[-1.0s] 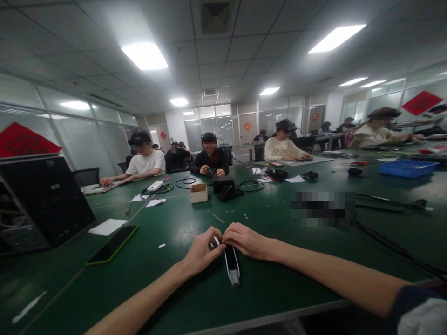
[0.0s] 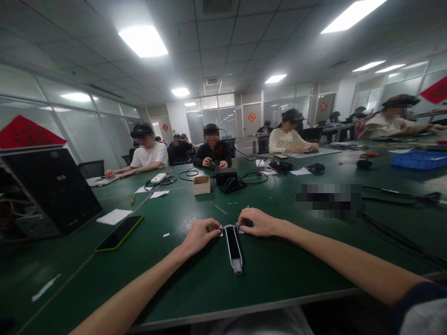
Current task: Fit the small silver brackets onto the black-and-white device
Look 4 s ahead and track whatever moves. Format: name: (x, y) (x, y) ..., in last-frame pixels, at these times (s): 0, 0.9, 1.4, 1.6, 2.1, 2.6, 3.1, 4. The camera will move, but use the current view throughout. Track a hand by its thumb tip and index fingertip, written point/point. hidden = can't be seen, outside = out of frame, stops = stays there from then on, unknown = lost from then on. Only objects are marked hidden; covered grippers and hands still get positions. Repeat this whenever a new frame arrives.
right hand: (241, 230)/(241, 228) (239, 229)/(240, 229) (240, 229)/(240, 230) (240, 229)/(240, 229) (240, 229)/(240, 228) (252, 212)/(248, 207) (251, 210)/(248, 208) (241, 229)/(240, 227)

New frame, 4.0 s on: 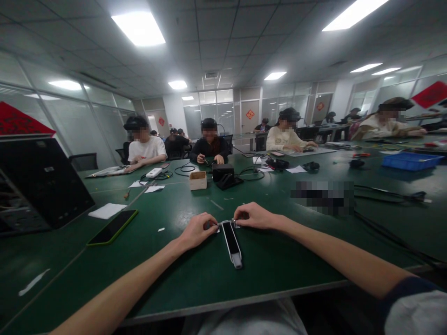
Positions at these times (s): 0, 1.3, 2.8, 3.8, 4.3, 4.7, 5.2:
left hand: (218, 226)/(217, 226) (218, 227)/(217, 227) (217, 227)/(217, 227) (217, 227)/(217, 226) (217, 226)/(217, 226) (216, 221)/(216, 221) (222, 220)/(224, 220)
right hand: (236, 223)/(235, 221) (237, 223)/(237, 221) (240, 217)/(236, 221) (242, 217)/(236, 220) (245, 207)/(240, 204) (239, 208)/(238, 209) (224, 223)/(222, 223)

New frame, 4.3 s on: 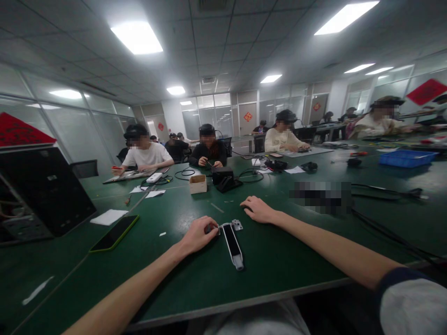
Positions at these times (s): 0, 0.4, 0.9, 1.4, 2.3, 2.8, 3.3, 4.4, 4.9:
right hand: (245, 210)/(240, 207) (239, 211)/(238, 212) (224, 226)/(222, 226) (231, 222)/(232, 222) (237, 226)/(236, 226) stops

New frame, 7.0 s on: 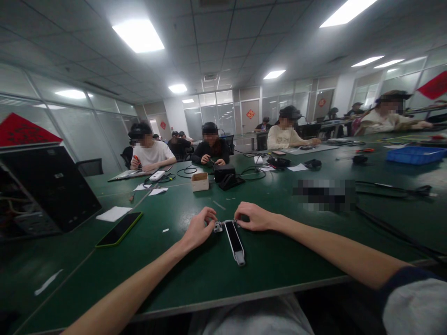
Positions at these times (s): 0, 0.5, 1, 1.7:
right hand: (239, 224)/(237, 223) (239, 224)/(237, 223) (239, 224)/(238, 222) (230, 220)/(232, 216)

